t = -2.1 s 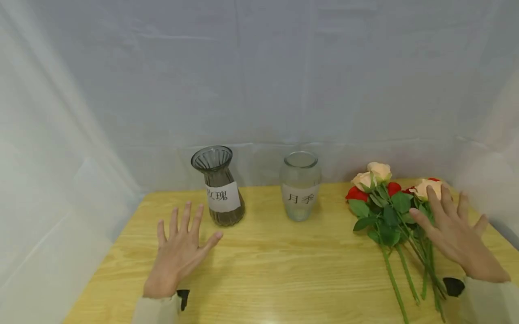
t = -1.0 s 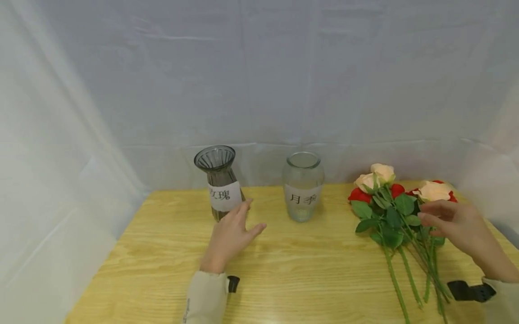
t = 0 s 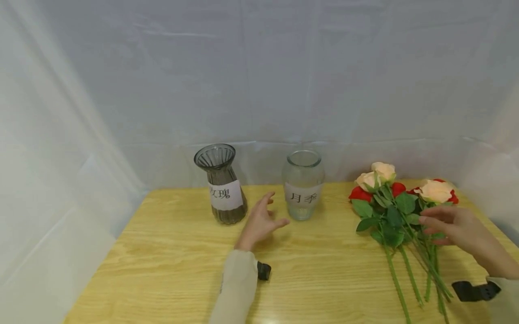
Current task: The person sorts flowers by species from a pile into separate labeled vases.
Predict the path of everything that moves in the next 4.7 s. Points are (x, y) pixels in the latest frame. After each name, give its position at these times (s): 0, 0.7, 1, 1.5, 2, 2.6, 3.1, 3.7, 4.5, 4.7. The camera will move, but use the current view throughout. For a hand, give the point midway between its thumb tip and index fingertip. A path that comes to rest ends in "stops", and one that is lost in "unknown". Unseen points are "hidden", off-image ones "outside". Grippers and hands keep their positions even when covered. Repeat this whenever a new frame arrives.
peach rose with thin dark stem: (393, 210) (393, 210) (393, 210) (393, 210) (393, 210) (393, 210) (388, 213) (393, 211) (404, 201) (406, 199)
left hand: (274, 204) (286, 201) stops
right hand: (408, 212) (408, 213) (407, 215) (406, 216) (403, 220) (398, 231) (392, 236) (396, 231) (391, 220) (390, 216)

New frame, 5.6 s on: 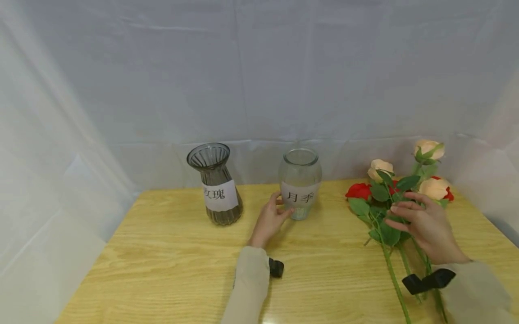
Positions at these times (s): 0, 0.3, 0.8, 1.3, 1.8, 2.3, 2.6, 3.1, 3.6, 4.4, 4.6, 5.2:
peach rose with thin dark stem: (409, 183) (406, 179) (403, 166) (402, 162) (405, 157) (403, 151) (399, 152) (393, 144) (387, 142) (357, 132) (350, 133) (340, 137)
right hand: (385, 198) (383, 193) (375, 180) (371, 171) (370, 166) (365, 158) (363, 157) (358, 150) (350, 144) (323, 146) (316, 148) (309, 157)

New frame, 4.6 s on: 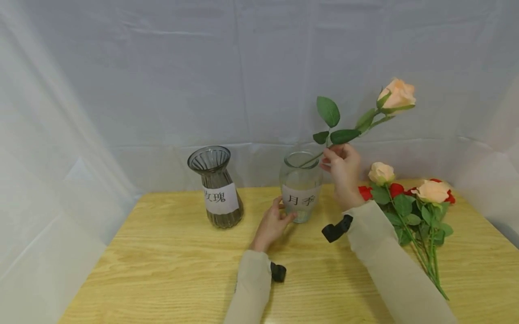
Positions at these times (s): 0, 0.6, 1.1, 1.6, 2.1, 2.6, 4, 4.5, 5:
peach rose with thin dark stem: (350, 136) (340, 139) (336, 136) (312, 155) stops
right hand: (317, 151) (310, 159) (313, 154) (318, 161) (341, 168) (360, 176) (391, 202) (398, 211) (396, 217)

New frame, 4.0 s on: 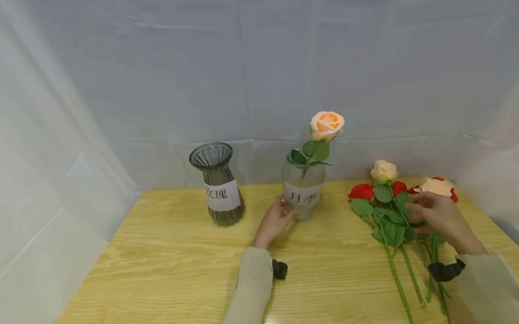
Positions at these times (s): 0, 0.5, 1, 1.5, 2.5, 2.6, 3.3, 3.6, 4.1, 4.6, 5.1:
peach rose with thick green stem: (402, 211) (402, 211) (402, 211) (403, 211) (403, 206) (403, 205) (410, 202) (413, 200) (414, 196) (419, 194) (424, 188)
right hand: (394, 200) (400, 210) (399, 215) (399, 226) (398, 222) (399, 221) (405, 210) (402, 210) (399, 200) (403, 199) (410, 188)

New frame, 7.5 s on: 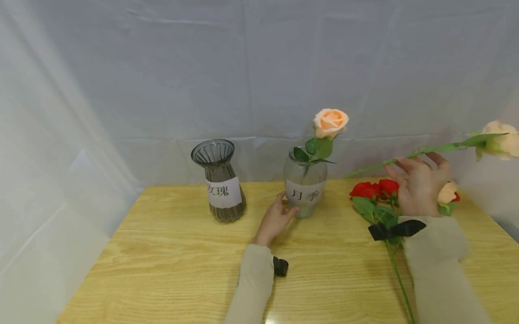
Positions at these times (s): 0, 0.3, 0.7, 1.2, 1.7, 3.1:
peach rose with thick green stem: hidden (420, 151) (408, 145) (396, 142) (388, 139) (371, 122)

